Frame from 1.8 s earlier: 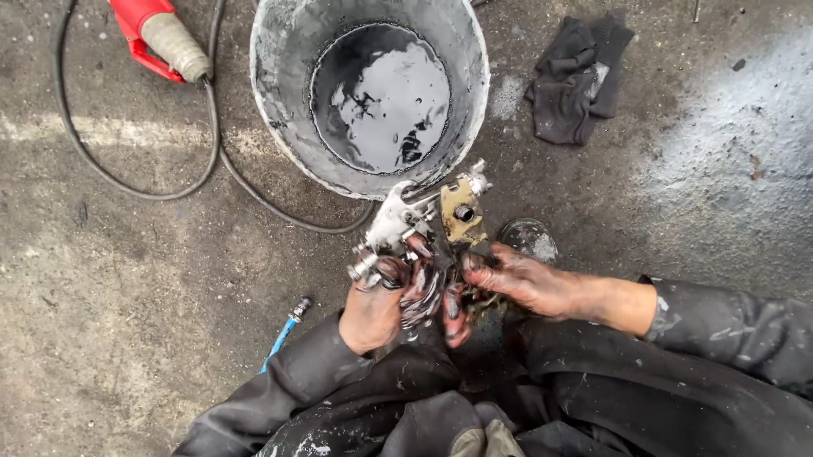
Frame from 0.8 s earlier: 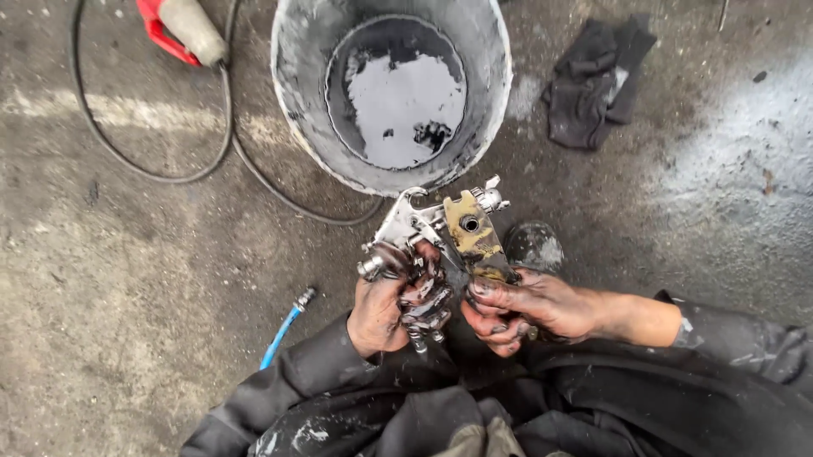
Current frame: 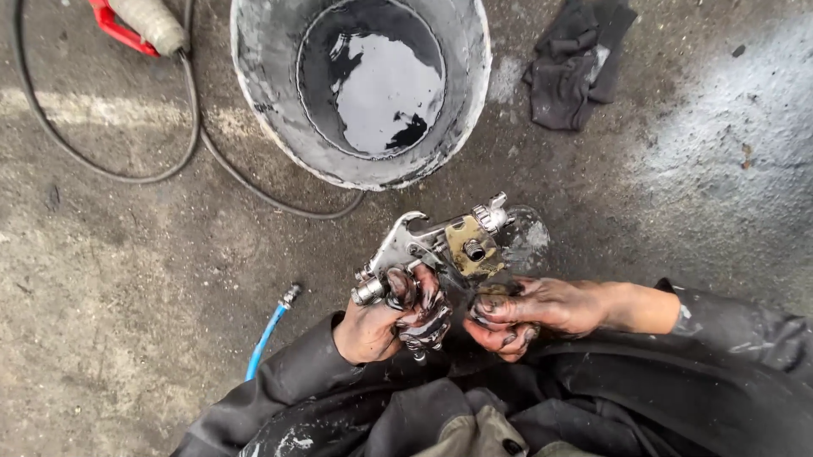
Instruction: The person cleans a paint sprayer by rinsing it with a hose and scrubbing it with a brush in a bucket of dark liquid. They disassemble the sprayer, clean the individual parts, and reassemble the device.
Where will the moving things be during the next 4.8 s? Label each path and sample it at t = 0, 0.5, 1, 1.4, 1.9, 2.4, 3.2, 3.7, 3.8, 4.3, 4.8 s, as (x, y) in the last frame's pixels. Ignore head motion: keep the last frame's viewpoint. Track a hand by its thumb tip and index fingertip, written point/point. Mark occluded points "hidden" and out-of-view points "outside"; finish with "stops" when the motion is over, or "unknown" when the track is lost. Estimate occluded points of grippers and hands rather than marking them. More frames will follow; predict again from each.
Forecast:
silver spray gun body: (405, 251) (412, 250) (416, 240) (356, 111) (360, 119) (373, 127) (312, 154) (374, 166) (368, 163) (327, 107) (299, 103)
flat brass-colored wrench: (479, 258) (476, 260) (438, 213) (372, 131) (408, 112) (402, 118) (404, 108) (456, 107) (466, 107) (507, 106) (569, 116)
left hand: (410, 314)/(420, 297) (402, 294)/(422, 292) (413, 252)/(423, 249) (368, 157)/(334, 120) (398, 182)/(355, 134) (428, 202)/(404, 158) (357, 222)/(371, 186) (384, 185)/(389, 193) (382, 181)/(386, 174) (325, 149)/(346, 149) (289, 171)/(306, 150)
right hand: (493, 315)/(507, 342) (531, 274)/(521, 292) (514, 149)/(497, 106) (433, 182)/(389, 131) (425, 185)/(420, 116) (428, 231)/(403, 129) (424, 186)/(444, 78) (435, 13)/(451, 64) (409, 33)/(417, 65) (613, 53)/(541, 42) (630, 112)/(631, 97)

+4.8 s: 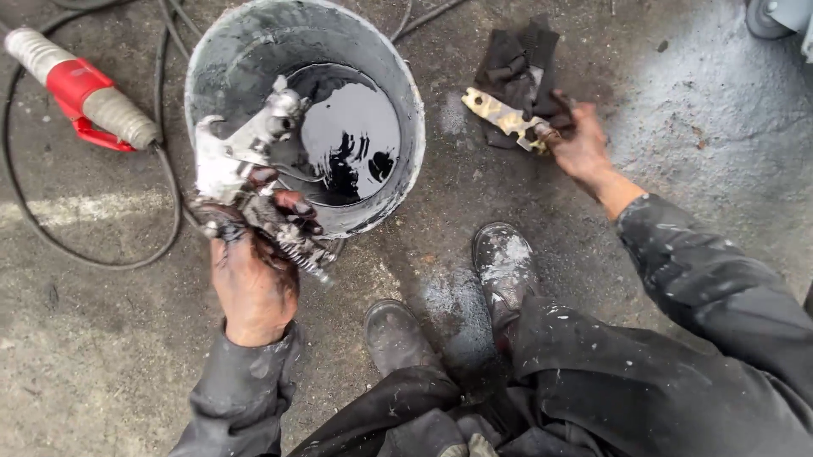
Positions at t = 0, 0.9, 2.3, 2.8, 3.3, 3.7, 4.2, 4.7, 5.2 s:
silver spray gun body: (239, 159) (247, 167) (243, 190) (270, 184) (318, 167) (283, 171) (316, 167) (255, 183) (267, 181)
flat brass-colored wrench: (508, 119) (484, 94) stops
left hand: (241, 224)/(254, 201) (271, 218)/(282, 203) (254, 231)/(245, 185) (286, 229)/(252, 172) (308, 238)/(290, 194) (306, 208)/(276, 167) (315, 218)/(291, 180) (260, 197)/(290, 200) (290, 226)/(271, 190)
right hand: (566, 104)/(564, 91) (286, 127)/(308, 138) (302, 149)/(330, 166) (330, 128)/(313, 116) (324, 142)/(348, 171) (332, 130)/(324, 118) (335, 144)/(351, 167) (319, 143)/(320, 134) (324, 147)/(335, 159)

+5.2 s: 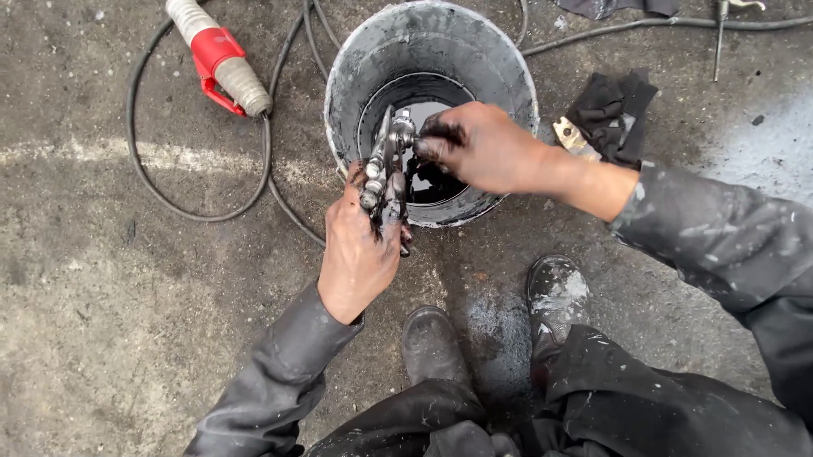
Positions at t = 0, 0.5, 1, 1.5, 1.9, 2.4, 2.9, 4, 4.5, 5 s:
silver spray gun body: (385, 159) (393, 163) (385, 160) (380, 161) (371, 159) (328, 160) (320, 153) (316, 277) (361, 284) (361, 284)
small metal fitting: hidden hidden hidden hidden (423, 146) hidden hidden hidden hidden (413, 100)
left hand: (388, 205)/(388, 168) (387, 213)/(389, 169) (394, 226)/(388, 171) (392, 226)/(390, 178) (388, 215)/(386, 179) (341, 204)/(363, 189) (311, 196)/(357, 183) (319, 300)/(330, 289) (296, 304)/(293, 295) (366, 183)/(361, 125)
right hand: (430, 144)/(435, 158) (423, 134)/(436, 158) (416, 120)/(444, 168) (422, 142)/(423, 159) (447, 151)/(415, 124) (434, 117)/(451, 116) (463, 161)/(472, 165) (447, 124)/(465, 126) (429, 103)/(436, 113) (419, 118)/(404, 112)

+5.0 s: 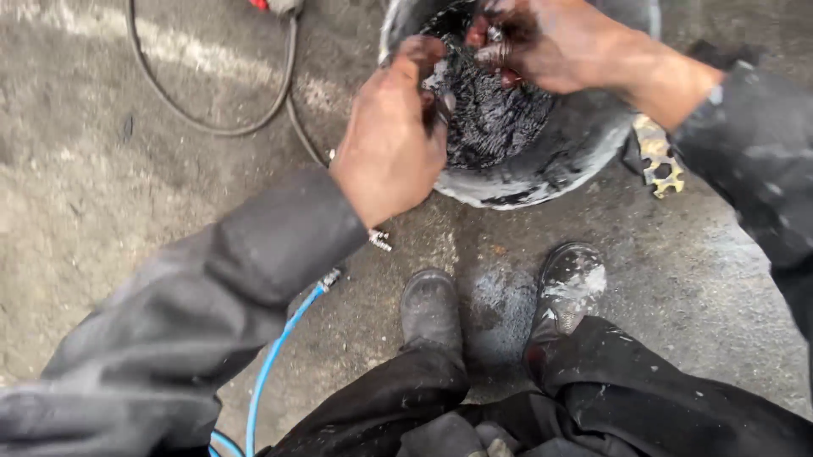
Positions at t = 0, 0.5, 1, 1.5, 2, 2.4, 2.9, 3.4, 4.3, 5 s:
small metal fitting: (493, 36) (520, 58) (505, 63) (491, 68) (478, 72) (515, 64) (518, 50) (471, 3) (502, 24) (515, 25)
thin wire cleaning brush: hidden hidden (558, 32) (593, 48) (542, 89) (537, 67) (549, 90) (552, 105) (548, 95) (542, 68)
left hand: (425, 126)/(440, 54) (484, 88)/(503, 47) (454, 98)/(461, 62) (420, 159)/(425, 148) (470, 96)/(486, 60) (512, 60)/(517, 54) (521, 69)/(524, 53) (485, 11)/(489, 1) (493, 34)/(515, 24) (527, 25)/(543, 29)
right hand: (493, 60)/(479, 49) (512, 80)/outside (588, 45)/(592, 20) (604, 59)/(589, 30) (567, 105)/(580, 98) (554, 74)/(544, 82) (557, 121)/(548, 136) (568, 140)/(558, 154) (573, 122)/(563, 134) (556, 92)/(544, 122)

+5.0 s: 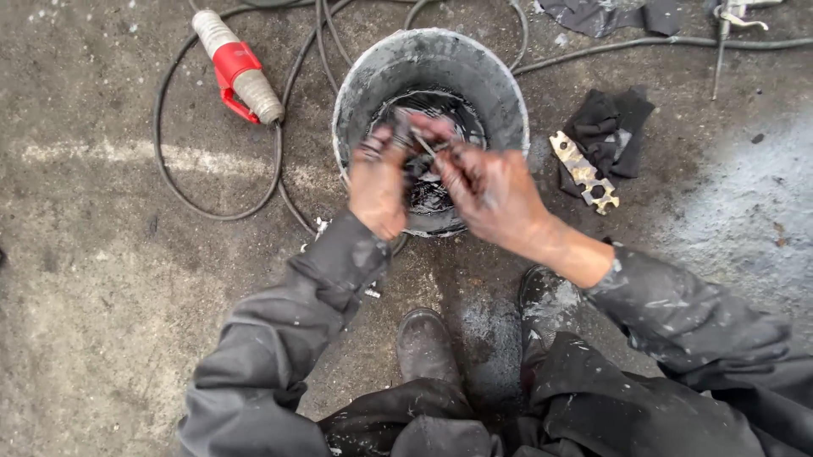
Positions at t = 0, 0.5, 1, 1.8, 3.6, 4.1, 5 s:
small metal fitting: (404, 122) (370, 125) (377, 124) (392, 119) (397, 124) (411, 129) (409, 121)
thin wire cleaning brush: (426, 146) (401, 153) (406, 138) (423, 146) (427, 147) (434, 144) (437, 153)
left hand: (410, 120)/(427, 119) (348, 137)/(368, 130) (379, 154)/(395, 146) (396, 115)/(413, 128) (400, 117)/(420, 124) (418, 130)/(430, 132) (403, 115)/(434, 118)
right hand: (440, 160)/(442, 181) (421, 177)/(426, 197) (412, 159)/(423, 180) (439, 160)/(437, 184) (439, 174)/(445, 188) (453, 166)/(455, 181) (467, 181)/(468, 193)

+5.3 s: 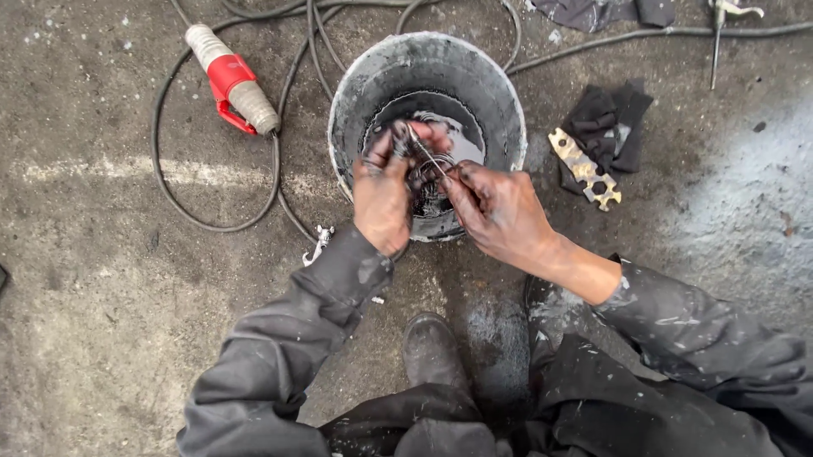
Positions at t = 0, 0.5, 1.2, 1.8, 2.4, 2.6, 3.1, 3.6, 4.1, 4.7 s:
silver spray gun body: (319, 245) (319, 245) (319, 245) (319, 245) (319, 245) (319, 245) (319, 245) (319, 245) (255, 311) (135, 367)
small metal fitting: (401, 128) (414, 117) hidden hidden hidden hidden hidden hidden hidden hidden
thin wire cleaning brush: (428, 152) (436, 153) (596, 128) (606, 110) (602, 163) (598, 149) (597, 153) hidden hidden (427, 187)
left hand: (410, 128)/(430, 126) (405, 131)/(408, 125) (421, 150)/(415, 154) (426, 201)/(420, 200) (411, 181)/(411, 183) (379, 27)/(396, 15) outside (312, 320)/(299, 311) (321, 298)/(288, 279) (268, 347)/(266, 295)
right hand: (450, 174)/(454, 194) (452, 177)/(465, 199) (609, 160)/(599, 174) (620, 151)/(608, 155) (613, 169)/(601, 166) (611, 181)/(598, 175) (590, 186)/(587, 176) (423, 134)/(426, 130) (429, 156)/(443, 155) (476, 195)/(461, 184)

